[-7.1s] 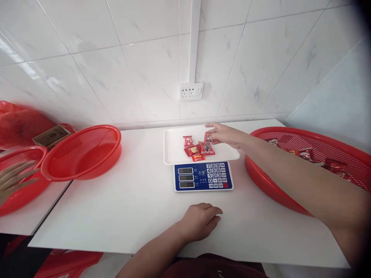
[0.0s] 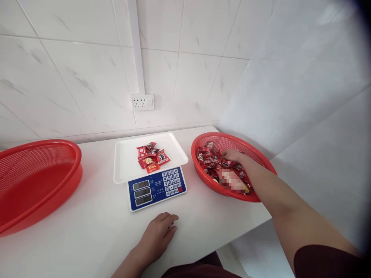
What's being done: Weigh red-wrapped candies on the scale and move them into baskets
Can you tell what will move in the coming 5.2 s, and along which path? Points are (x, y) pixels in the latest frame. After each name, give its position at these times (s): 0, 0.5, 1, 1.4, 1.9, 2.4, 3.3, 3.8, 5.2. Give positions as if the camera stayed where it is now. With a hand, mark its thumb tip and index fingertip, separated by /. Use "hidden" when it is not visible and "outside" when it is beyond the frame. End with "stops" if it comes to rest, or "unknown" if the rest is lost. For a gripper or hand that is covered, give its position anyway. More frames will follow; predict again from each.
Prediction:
small red candy with yellow lettering: hidden hidden hidden (174, 153) (153, 163) (153, 163) (153, 163) (153, 163) (172, 221)
left hand: (172, 227)/(179, 220) (173, 227)/(180, 220) (174, 231)/(180, 221) (175, 232)/(180, 221) (177, 236)/(181, 223) (175, 229)/(175, 230) (174, 229)/(176, 225) (159, 180)/(161, 175) (178, 227)/(171, 226)

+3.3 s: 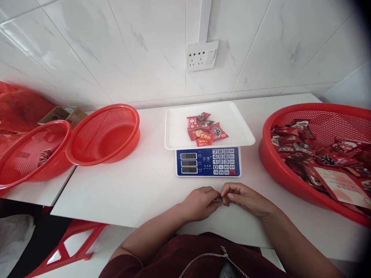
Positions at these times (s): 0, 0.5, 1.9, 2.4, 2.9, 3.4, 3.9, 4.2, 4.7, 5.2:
red candy packet with black character: (218, 131) (218, 131) (218, 131) (218, 131) (218, 131) (218, 131) (218, 131) (218, 131) (220, 126) (217, 122)
small red candy with yellow lettering: (204, 135) (204, 135) (218, 198) (216, 202) (215, 203) (214, 202) (213, 200) stops
left hand: (218, 204)/(220, 202) (212, 155)/(214, 150) (225, 206)/(215, 201) (211, 147)/(209, 143) (217, 123)/(210, 117) (162, 98)/(163, 100) (165, 115)/(162, 107) unknown
right hand: (227, 195)/(223, 198) (224, 196)/(219, 197) (222, 196)/(224, 209) (218, 199)/(212, 204) (217, 201)/(212, 205) (216, 201)/(212, 204) (215, 199)/(209, 201) stops

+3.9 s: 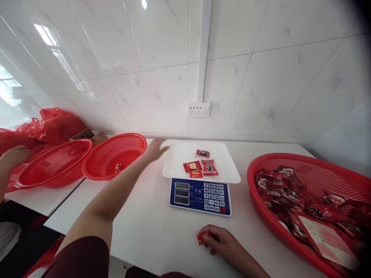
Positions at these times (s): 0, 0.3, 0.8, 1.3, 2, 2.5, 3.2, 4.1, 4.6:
red candy packet with black character: (209, 167) (209, 167) (212, 162) (210, 159) (140, 137) hidden hidden hidden hidden
narrow dark red candy packet: (203, 153) (203, 153) (203, 153) (203, 153) (203, 153) (187, 154) hidden hidden hidden
small red candy with yellow lettering: (201, 238) (202, 237) (201, 237) (202, 236) (202, 237) (203, 235) (203, 233) (193, 159) (193, 159)
right hand: (200, 234)/(197, 238) (202, 234)/(198, 236) (202, 234)/(197, 237) (202, 234)/(197, 235) (201, 235)/(198, 237) (202, 232)/(198, 234) (201, 233)/(197, 234) (309, 195)/(313, 178) (322, 216)/(319, 205)

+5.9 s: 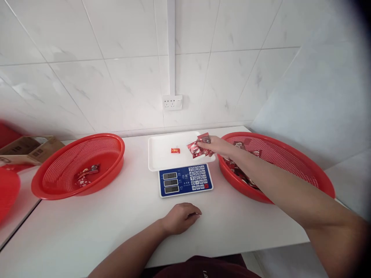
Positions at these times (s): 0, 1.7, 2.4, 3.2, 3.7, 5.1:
red and white candy packet: (195, 149) (180, 148) stops
dark red rectangular candy packet: (205, 141) (183, 159) stops
red candy packet with white print: hidden hidden (287, 152) (187, 145) (206, 220) (171, 158)
left hand: (197, 216)/(202, 216) (196, 213)/(201, 214) (196, 212)/(201, 213) (196, 217)/(203, 215) (201, 212)/(203, 205) (178, 143)/(176, 138)
right hand: (196, 144)/(196, 145) (266, 170)/(269, 170) (281, 146)/(280, 148) (179, 143)/(182, 145) (199, 212)/(196, 211) (196, 207)/(191, 213)

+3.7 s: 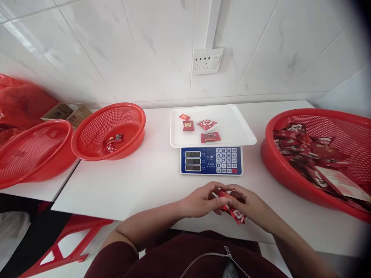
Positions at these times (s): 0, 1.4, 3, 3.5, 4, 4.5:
red candy packet with white print: (227, 202) (194, 134) stops
small orange-red candy: hidden hidden (224, 119) (218, 113) stops
left hand: (229, 199)/(229, 190) (209, 116)/(205, 110) (230, 198)/(234, 196) stops
right hand: (224, 197)/(219, 194) (221, 191)/(213, 194) (224, 125)/(229, 120) (218, 124)/(221, 100) (276, 126)/(272, 112) (302, 140)/(291, 129)

